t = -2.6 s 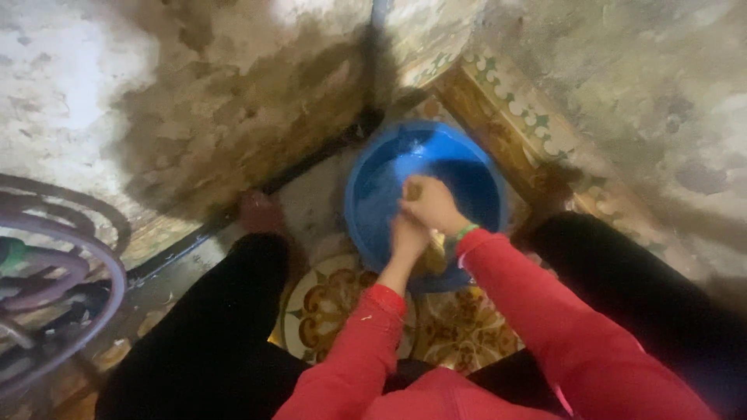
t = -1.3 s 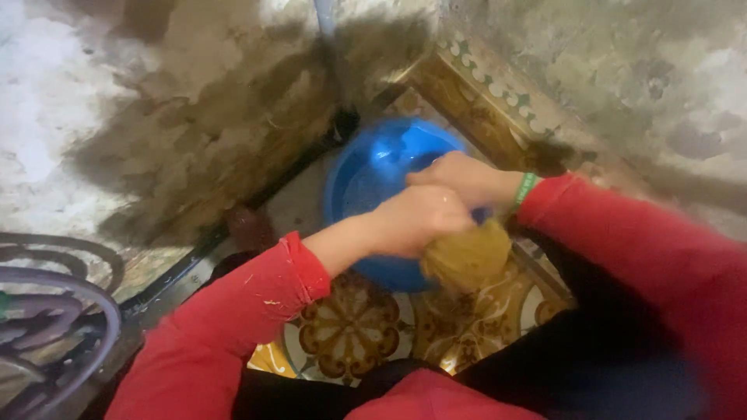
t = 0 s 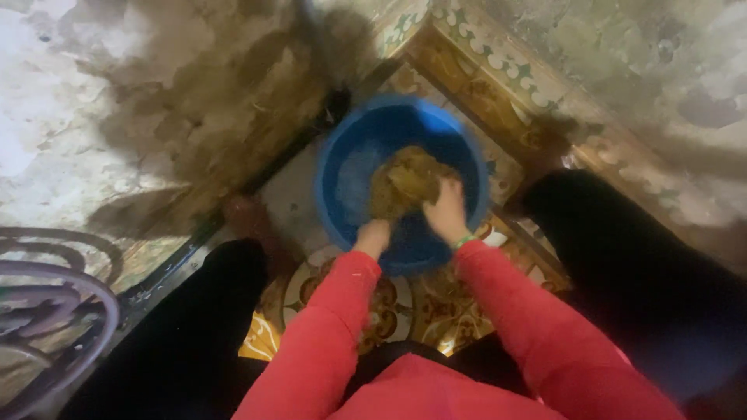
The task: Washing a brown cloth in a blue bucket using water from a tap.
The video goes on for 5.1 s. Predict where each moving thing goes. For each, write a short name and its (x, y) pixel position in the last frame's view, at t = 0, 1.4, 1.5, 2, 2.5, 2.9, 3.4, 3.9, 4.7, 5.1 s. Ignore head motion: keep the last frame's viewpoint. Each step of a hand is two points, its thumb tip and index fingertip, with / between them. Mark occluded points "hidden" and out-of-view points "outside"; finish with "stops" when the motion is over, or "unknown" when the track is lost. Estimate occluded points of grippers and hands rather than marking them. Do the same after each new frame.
brown cloth: (406, 184) (389, 189) (387, 191) (401, 185) (412, 182) (402, 180) (388, 198) (423, 188) (419, 190) (392, 199)
left hand: (383, 226)/(383, 223) (382, 161)/(384, 159) (384, 172)/(379, 160) (387, 165)/(390, 146) (391, 190)/(396, 168) (377, 174)/(381, 142) (376, 175)/(387, 159) (425, 244)/(425, 224) (420, 215)/(420, 208) (385, 165)/(394, 161)
right hand: (427, 200)/(446, 175) (408, 164)/(405, 154) (420, 152)/(424, 146) (418, 198)/(404, 168) (447, 151)/(430, 138) (429, 185)/(427, 178) (406, 238)/(400, 211) (428, 173)/(424, 160) (424, 169)/(420, 157) (407, 210)/(389, 193)

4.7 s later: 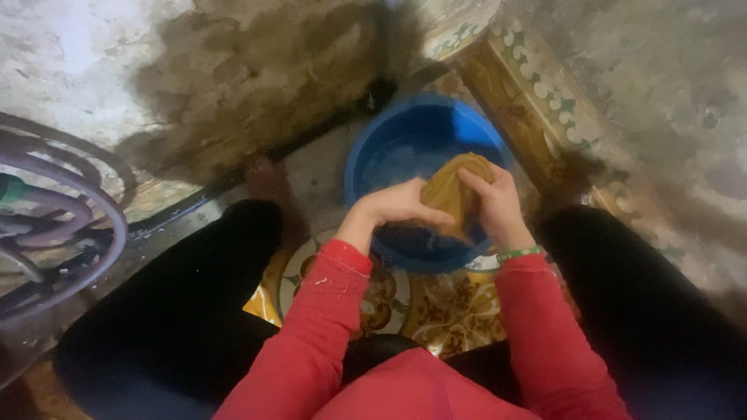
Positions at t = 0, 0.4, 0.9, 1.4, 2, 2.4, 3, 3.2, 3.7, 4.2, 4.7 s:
brown cloth: (452, 194) (424, 196) (446, 194) (415, 191) (472, 196) (418, 208) (427, 190) (426, 188) (432, 195) stops
left hand: (449, 217)/(447, 211) (423, 163)/(430, 162) (448, 204)/(454, 188) (409, 176)/(411, 164) (364, 191)/(375, 179) (398, 171)/(408, 144) (427, 150)/(448, 139) (426, 160)/(421, 134) (427, 171)/(428, 160) (411, 177)/(418, 158) (409, 188)/(414, 170)
right hand: (462, 174)/(459, 162) (441, 208)/(421, 190) (468, 184)/(470, 167) (442, 178)/(455, 156) (668, 132)/(666, 134) (451, 221)/(447, 210) (449, 192)/(439, 175) (485, 169)/(479, 168) (450, 201)/(449, 177) (447, 193)/(443, 169) (442, 192)/(434, 178)

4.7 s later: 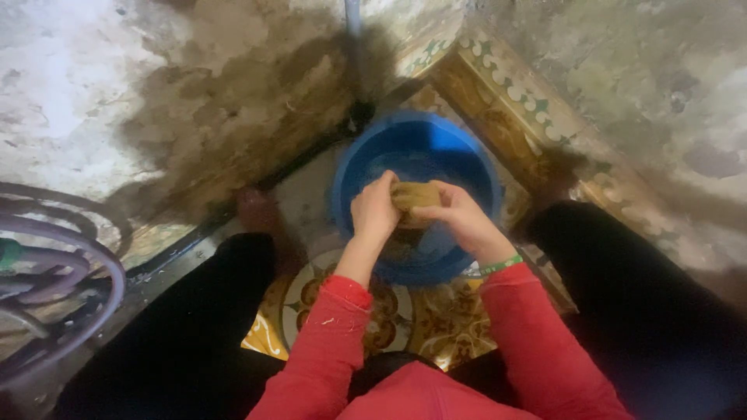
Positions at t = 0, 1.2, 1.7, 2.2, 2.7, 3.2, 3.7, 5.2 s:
brown cloth: (412, 207) (421, 209) (421, 205) (420, 204) (415, 204) (405, 201) (416, 188) (379, 218)
left hand: (391, 204)/(394, 185) (407, 206)/(404, 184) (419, 191)/(409, 174) (410, 201)/(408, 162) (405, 188)/(406, 152) (400, 189)/(392, 144) (344, 173)/(329, 157) (395, 172)/(389, 172)
right hand: (420, 205)/(412, 192) (435, 201)/(424, 190) (431, 198)/(437, 186) (446, 191)/(433, 177) (436, 176)/(424, 179) (427, 190)/(430, 193) (690, 131)/(689, 136) (386, 200)/(376, 202)

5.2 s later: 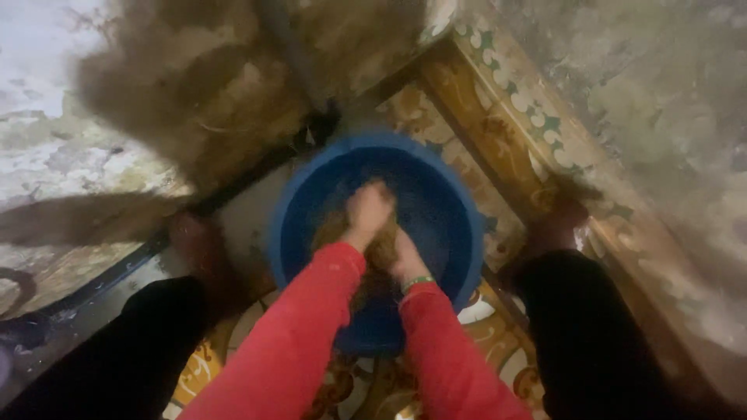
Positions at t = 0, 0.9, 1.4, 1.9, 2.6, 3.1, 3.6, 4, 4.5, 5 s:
brown cloth: (371, 245) (360, 250) (372, 255) (378, 234) (374, 233) (365, 262) (381, 234) (375, 217) (368, 229) (373, 219)
left hand: (390, 195)/(385, 193) (405, 202)/(396, 197) (383, 211)/(372, 206) (360, 228)/(347, 208) (386, 228)/(376, 226) (351, 209)/(338, 208) (368, 229)/(359, 191) (359, 223)/(337, 218) (375, 201)/(364, 199) (356, 273)/(363, 235)
right hand: (384, 218)/(371, 221) (422, 208)/(396, 203) (395, 224)/(377, 223) (359, 230)/(373, 210) (392, 222)/(373, 226) (389, 221)/(392, 222) (388, 229)/(404, 210) (396, 210)/(401, 209) (377, 211)/(362, 212) (372, 195)/(396, 176)

